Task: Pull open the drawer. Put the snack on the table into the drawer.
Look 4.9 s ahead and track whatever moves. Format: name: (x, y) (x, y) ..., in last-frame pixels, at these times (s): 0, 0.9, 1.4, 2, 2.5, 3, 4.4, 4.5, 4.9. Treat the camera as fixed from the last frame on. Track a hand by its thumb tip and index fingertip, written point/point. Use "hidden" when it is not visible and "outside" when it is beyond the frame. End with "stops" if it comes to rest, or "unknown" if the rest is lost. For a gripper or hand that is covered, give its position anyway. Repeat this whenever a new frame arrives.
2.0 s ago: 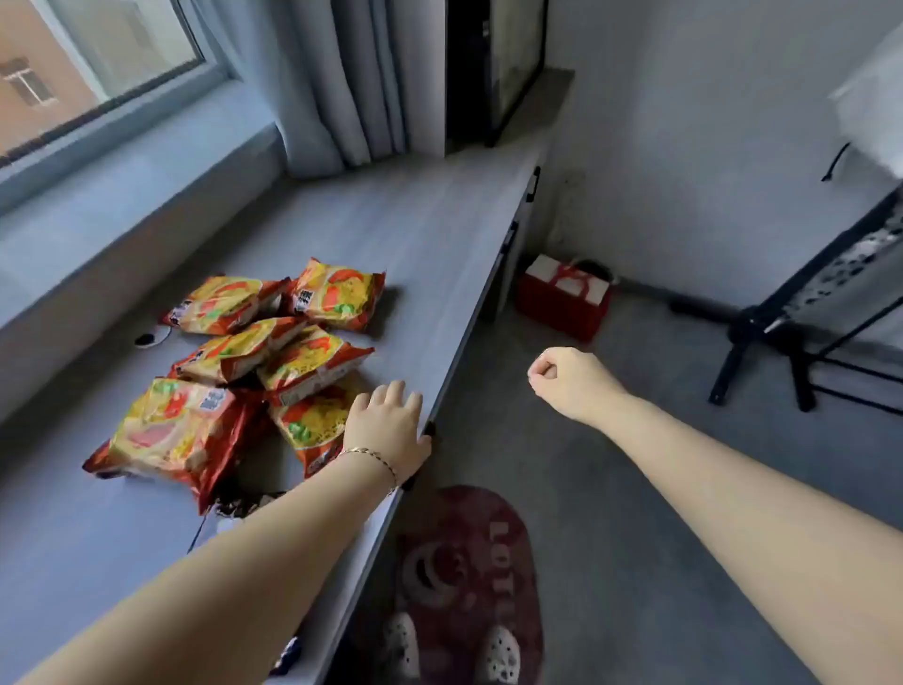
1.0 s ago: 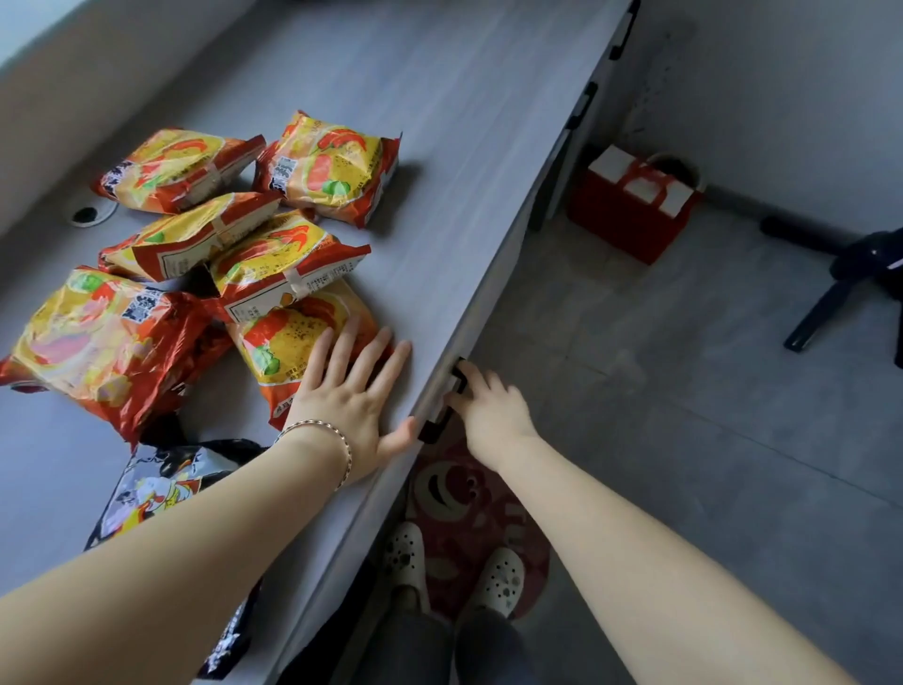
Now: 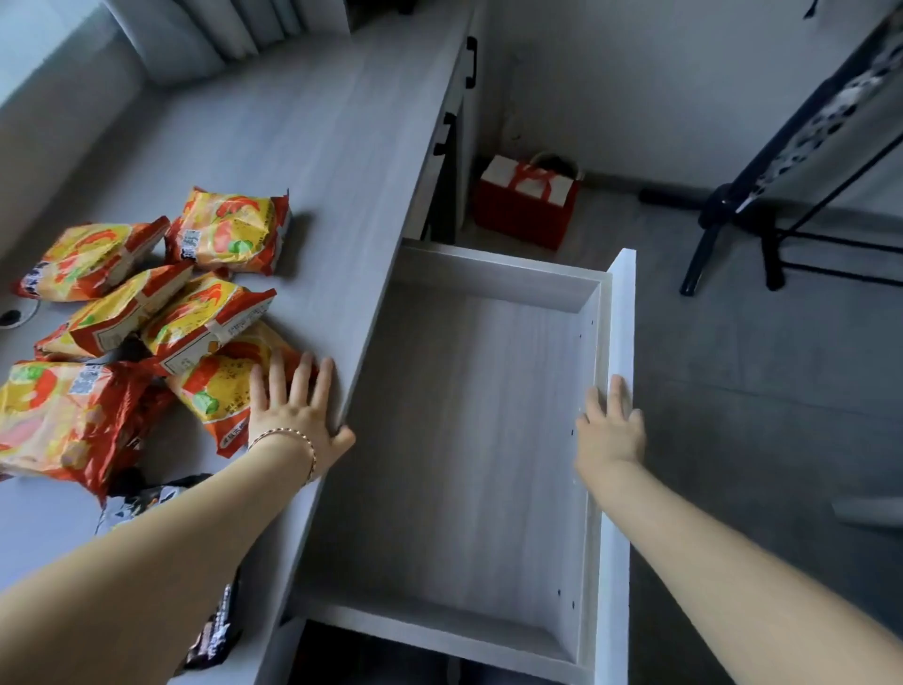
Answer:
grey wooden drawer: (459, 452) (500, 439) stops
orange and yellow noodle packet: (202, 321) (205, 303) (338, 284) (458, 377) (428, 380) stops
orange and yellow noodle packet: (233, 381) (244, 388) (405, 348) (532, 391) stops
black noodle packet: (169, 558) (169, 558) (169, 558) (169, 558) (169, 558) (226, 544) (453, 415) stops
orange and yellow noodle packet: (59, 419) (59, 419) (59, 419) (59, 419) (59, 419) (59, 419) (155, 425) (201, 412) (484, 446)
orange and yellow noodle packet: (145, 417) (145, 417) (145, 417) (145, 417) (145, 417) (145, 417) (135, 489) (152, 494) (378, 458)
left hand: (356, 413)/(327, 345) (228, 340)/(205, 283) (319, 321)/(312, 287) (439, 428)/(460, 383) (265, 522)/(247, 435) (255, 490)/(220, 471) (119, 405)/(126, 430) (124, 384)/(170, 401) (399, 410)/(416, 422)
right hand: (591, 445)/(582, 407) (240, 378)/(307, 353) (442, 347)/(444, 348) (552, 415)/(545, 426) (343, 419)/(329, 416) (231, 519)/(248, 490) (166, 393)/(188, 404) (229, 381)/(246, 391) (530, 428)/(545, 428)

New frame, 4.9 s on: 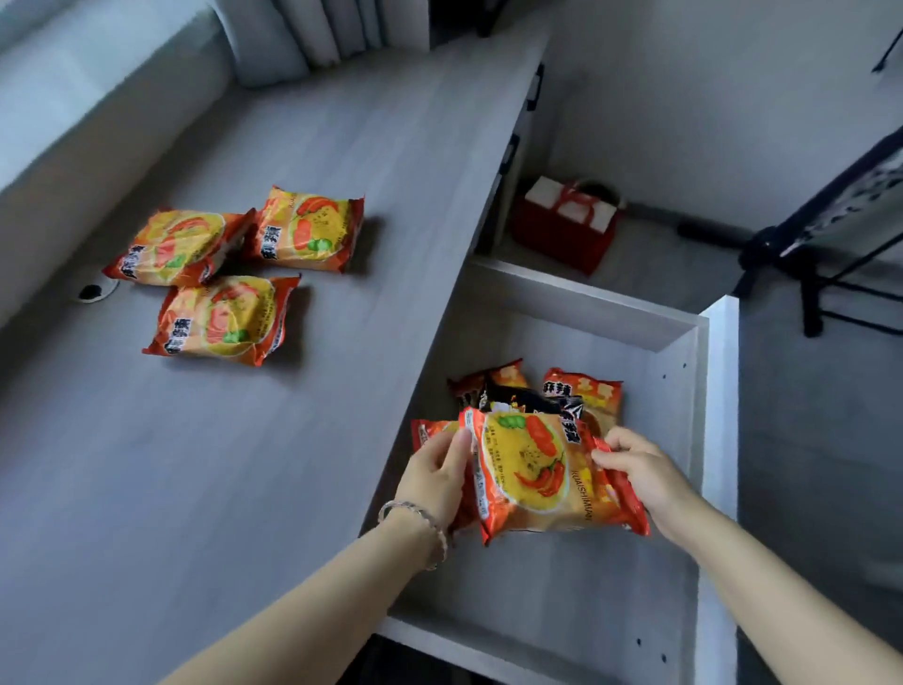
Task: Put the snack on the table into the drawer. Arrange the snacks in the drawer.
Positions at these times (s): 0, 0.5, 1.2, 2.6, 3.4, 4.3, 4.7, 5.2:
orange and yellow noodle packet: (543, 470) (594, 497) hidden (605, 477) stops
orange and yellow noodle packet: (451, 473) (500, 508) (473, 460) stops
orange and yellow noodle packet: (223, 319) (223, 319) (234, 317) (437, 492) (437, 492) (457, 461) (475, 402) (475, 402)
orange and yellow noodle packet: (306, 229) (306, 229) (308, 227) (608, 379) stops
orange and yellow noodle packet: (179, 246) (179, 246) (179, 246) (179, 246) (363, 313) (567, 477) (535, 519) (417, 552)
left hand: (469, 426)/(486, 440) (481, 480)/(469, 444) (285, 335)/(227, 288) (324, 298)/(317, 273) (347, 353)/(356, 347) (461, 497)/(446, 507) (428, 482)/(428, 453) (410, 547)/(430, 491)
right hand: (591, 457)/(612, 460) (579, 440)/(572, 439) (316, 279)/(324, 253) (423, 318)/(428, 328) (357, 273)/(364, 306) (587, 456)/(593, 436) (552, 500)/(559, 477) (440, 537)/(444, 515)

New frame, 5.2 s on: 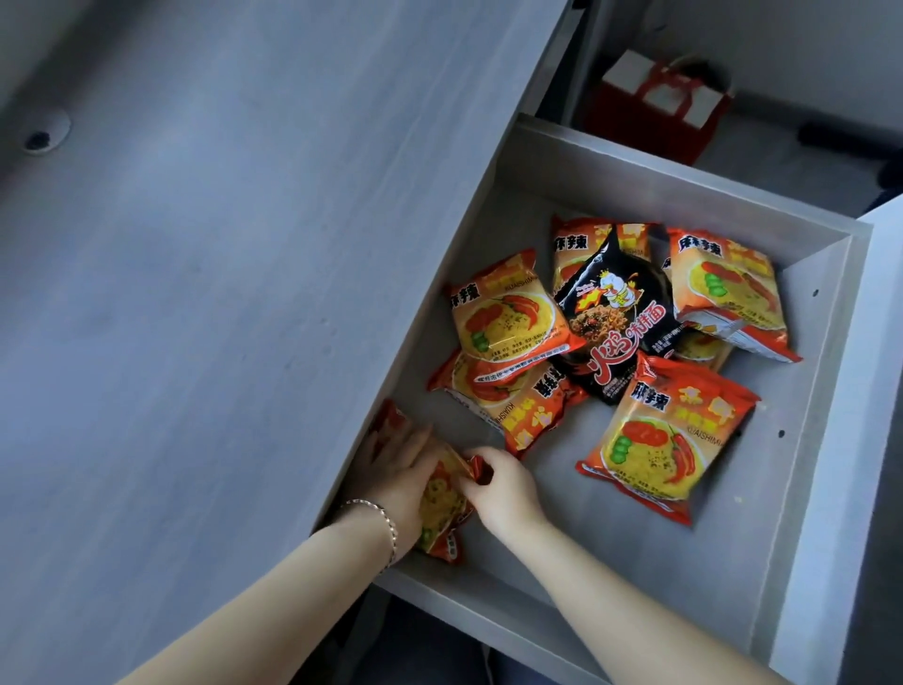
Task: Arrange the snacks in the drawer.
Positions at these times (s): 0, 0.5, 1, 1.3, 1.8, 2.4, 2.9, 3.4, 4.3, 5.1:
orange and yellow noodle packet: (667, 438) (667, 438) (667, 438) (667, 438) (667, 438) (667, 438) (667, 438) (667, 438) (669, 434) (545, 545)
orange and yellow noodle packet: (511, 398) (511, 398) (511, 398) (511, 398) (511, 398) (498, 388) (593, 416) (623, 545) (601, 543) hidden
orange and yellow noodle packet: (508, 319) (505, 320) (479, 430) (432, 499) (429, 495) (427, 498) (442, 475) stops
orange and yellow noodle packet: (423, 487) (434, 494) (434, 521) hidden hidden hidden hidden hidden hidden hidden
left hand: (415, 482)/(445, 421) (454, 499)/(447, 436) (417, 460)/(406, 391) (460, 489)/(457, 419) (451, 517)/(446, 436) (484, 475)/(448, 457) (563, 407)/(537, 380) (580, 518)/(578, 486) (525, 487)/(515, 462) (527, 450)/(522, 423)
right hand: (452, 474)/(461, 449) (549, 319)/(563, 345) (527, 411)/(536, 418) (466, 461)/(467, 444) (500, 463)/(487, 456) (480, 431)/(520, 338) (538, 443)/(584, 362) (585, 506)/(577, 476) (619, 409)/(723, 409) (568, 477)/(555, 474)

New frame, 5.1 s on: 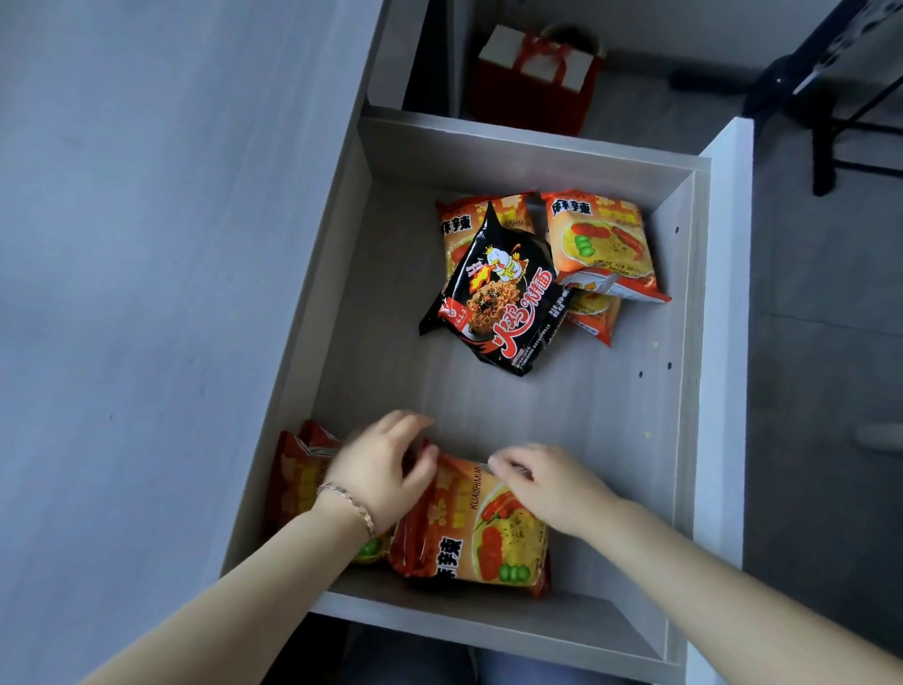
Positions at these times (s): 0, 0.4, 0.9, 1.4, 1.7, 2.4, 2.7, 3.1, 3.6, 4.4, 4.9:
orange and yellow noodle packet: (473, 226) (473, 226) (473, 226) (473, 226) (482, 244) (496, 234) (439, 368) (376, 401) (382, 399) (373, 391) hidden
black noodle packet: (497, 297) (497, 297) (497, 297) (394, 301) (387, 303) (398, 284) (410, 261) stops
orange and yellow noodle packet: (601, 246) (601, 246) (601, 246) (601, 246) (601, 246) (601, 246) (601, 246) (601, 246) (601, 246) (443, 309) (369, 378)
left hand: (438, 440)/(437, 414) (478, 490)/(437, 475) (404, 377)/(419, 374) (383, 375)/(336, 321) (395, 368)/(395, 312) (405, 337)/(389, 300) (362, 330)/(346, 269) (380, 410)/(372, 338) (426, 401)/(401, 361) (373, 373)/(307, 322) (376, 377)/(351, 366)
right hand: (489, 455)/(483, 454) (479, 469)/(498, 501) (519, 298)/(535, 328) (425, 302)/(424, 308) (472, 251)/(504, 243) (490, 243)/(512, 228) (433, 376)/(437, 357) (387, 365)/(390, 346) (523, 325)/(504, 323) (443, 369)/(486, 270) (422, 339)/(430, 306)

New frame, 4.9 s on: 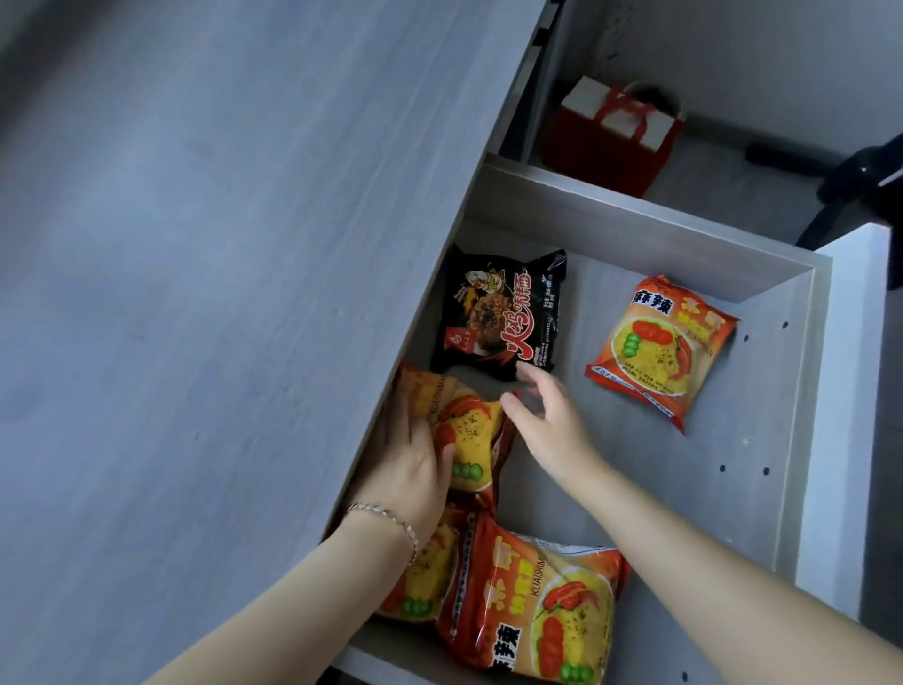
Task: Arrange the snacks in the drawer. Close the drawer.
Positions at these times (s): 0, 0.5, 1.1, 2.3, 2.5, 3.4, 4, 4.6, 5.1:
grey wooden drawer: (586, 452) (586, 452) (586, 452) (586, 452) (586, 452) (586, 452) (586, 452) (457, 398) (432, 304)
orange and yellow noodle packet: (660, 350) (660, 350) (671, 349) (557, 497) (558, 493) (558, 493) (558, 493) (558, 493) hidden
black noodle packet: (498, 311) (498, 311) (498, 311) (498, 311) (503, 311) (474, 335) (482, 327) hidden hidden
orange and yellow noodle packet: (449, 431) (441, 437) (447, 438) (435, 443) (454, 443) (454, 443) (454, 443) hidden hidden
left hand: (454, 429)/(424, 409) (474, 451)/(440, 370) (496, 442)/(480, 384) (494, 451)/(475, 413) (501, 379)/(509, 348) (434, 295)/(428, 224) (430, 299)/(425, 227) (435, 286)/(428, 225) (429, 297)/(422, 249)
right hand: (500, 394)/(510, 359) (462, 435)/(470, 396) (614, 354)/(714, 337) (516, 466)/(530, 440) (531, 396)/(536, 382) (491, 374)/(507, 353) (749, 427)/(802, 383) (596, 345)/(582, 289) (449, 300)/(425, 252)

